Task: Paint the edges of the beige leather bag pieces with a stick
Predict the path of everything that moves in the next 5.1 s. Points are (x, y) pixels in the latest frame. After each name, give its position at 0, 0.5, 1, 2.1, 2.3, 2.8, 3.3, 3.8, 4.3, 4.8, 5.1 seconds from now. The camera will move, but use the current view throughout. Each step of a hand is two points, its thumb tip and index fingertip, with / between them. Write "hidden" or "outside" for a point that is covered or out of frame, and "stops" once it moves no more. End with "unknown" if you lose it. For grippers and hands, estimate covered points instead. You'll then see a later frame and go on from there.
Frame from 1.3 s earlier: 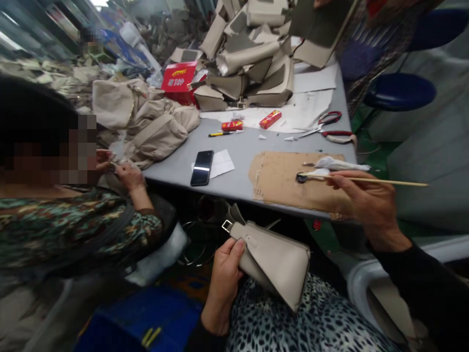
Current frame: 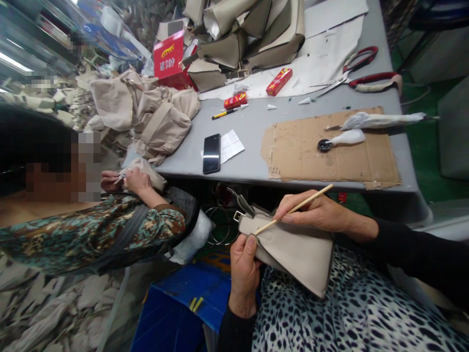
thin wooden stick: (295, 208) (301, 218) (307, 227) (388, 146) (381, 147) (403, 166) (343, 194) (341, 189) (334, 186) (319, 197) (322, 200)
left hand: (254, 234)/(261, 238) (255, 235)/(259, 236) (255, 234)/(258, 239) (262, 224)/(256, 225) (262, 222)/(260, 223) (269, 219)/(272, 220) stops
right hand: (283, 221)/(276, 220) (291, 230)/(288, 236) (295, 243)/(292, 249) (357, 146)/(350, 145) (349, 148)/(342, 146) (353, 169)/(347, 167) (312, 201)/(304, 199) (313, 199)/(306, 197) (313, 194)/(309, 197) (303, 203)/(299, 204) (305, 208)/(302, 207)

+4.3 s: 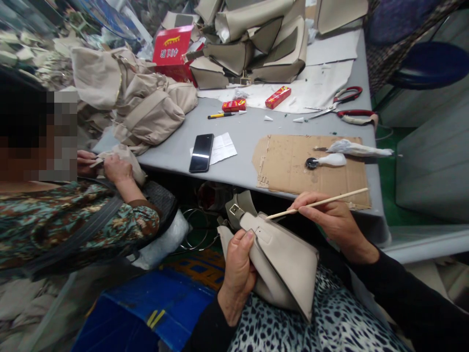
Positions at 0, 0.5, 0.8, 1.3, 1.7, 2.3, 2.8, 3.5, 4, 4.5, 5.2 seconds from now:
beige leather bag: (283, 265) (282, 265) (283, 266) (283, 266) (281, 264) (267, 265) (256, 284) (257, 292) (259, 294) (260, 293) (263, 290)
thin wooden stick: (317, 203) (303, 212) (306, 215) (306, 215) (319, 208) (286, 172) stops
left hand: (253, 230)/(257, 232) (253, 230)/(258, 230) (253, 230)/(257, 232) (255, 231)/(258, 232) (251, 231)/(251, 233) (235, 233)/(236, 235) (231, 240)/(237, 240) (234, 245)/(240, 246) (236, 246)/(240, 248) (236, 248)/(238, 249) (239, 250)/(238, 258)
right hand: (298, 208)/(295, 211) (288, 216)/(284, 217) (289, 221)/(287, 220) (289, 221)/(285, 219) (295, 205)/(284, 201) (279, 185)/(265, 178) (239, 224)/(237, 228) (242, 238)/(243, 241) (241, 245)/(244, 244) (237, 252)/(244, 246) (238, 248)/(242, 250)

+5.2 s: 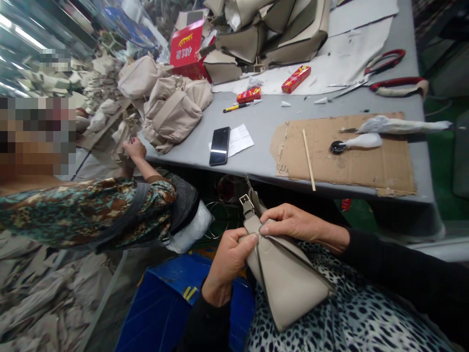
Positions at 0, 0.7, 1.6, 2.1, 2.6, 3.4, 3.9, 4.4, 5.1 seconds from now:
left hand: (261, 235)/(260, 243) (266, 237)/(265, 239) (265, 236)/(266, 238) (266, 235)/(267, 234) (266, 235)/(267, 235) (266, 235)/(268, 233) (266, 235)/(267, 237) (266, 235)/(268, 234) (267, 234)/(269, 227)

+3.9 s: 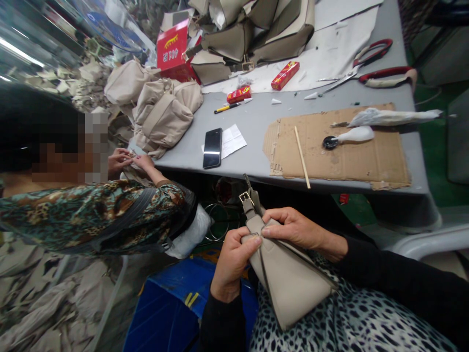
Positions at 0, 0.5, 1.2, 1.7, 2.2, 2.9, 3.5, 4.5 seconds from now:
beige leather bag: (289, 272) (289, 272) (289, 274) (287, 274) (282, 270) (281, 267) (280, 268) (278, 251)
left hand: (263, 238)/(265, 239) (262, 238)/(265, 236) (263, 237)/(266, 229) (261, 237)/(264, 230) (257, 233)/(262, 234) (259, 230)/(263, 233) (252, 227)/(258, 239) (232, 249)/(235, 259)
right hand: (261, 232)/(264, 233) (261, 233)/(265, 234) (260, 231)/(266, 234) (258, 233)/(264, 235) (253, 230)/(262, 232) (255, 227)/(262, 227) (258, 226)/(264, 229) (265, 198)/(256, 195)

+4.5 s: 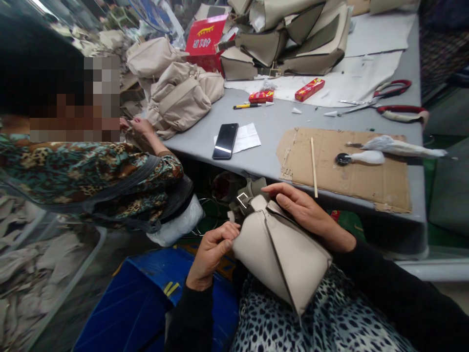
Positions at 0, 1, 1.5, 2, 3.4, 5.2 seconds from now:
beige leather bag: (280, 249) (231, 222) (235, 228) (263, 247) (280, 259) (278, 248)
left hand: (233, 240)/(233, 251) (211, 212)/(211, 213) unknown
right hand: (277, 196)/(266, 192) (270, 269)/(250, 278) (264, 279)/(260, 278) (280, 211)/(274, 209) (260, 230)/(258, 231) (310, 176)/(301, 168)

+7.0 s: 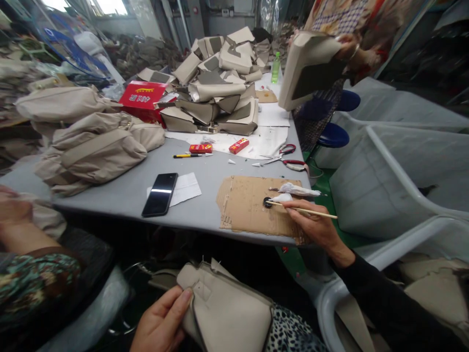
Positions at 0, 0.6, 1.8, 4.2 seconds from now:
beige leather bag: (226, 311) (235, 336) outside (229, 315)
thin wooden stick: (302, 209) (300, 225) (244, 279) (302, 211)
left hand: (197, 289)/(196, 297) (195, 297)/(190, 321) (191, 312)/(189, 330) (197, 293)/(195, 300)
right hand: (290, 209)/(284, 206) (291, 223)/(289, 218) (230, 287)/(226, 292) (286, 209)/(283, 206)

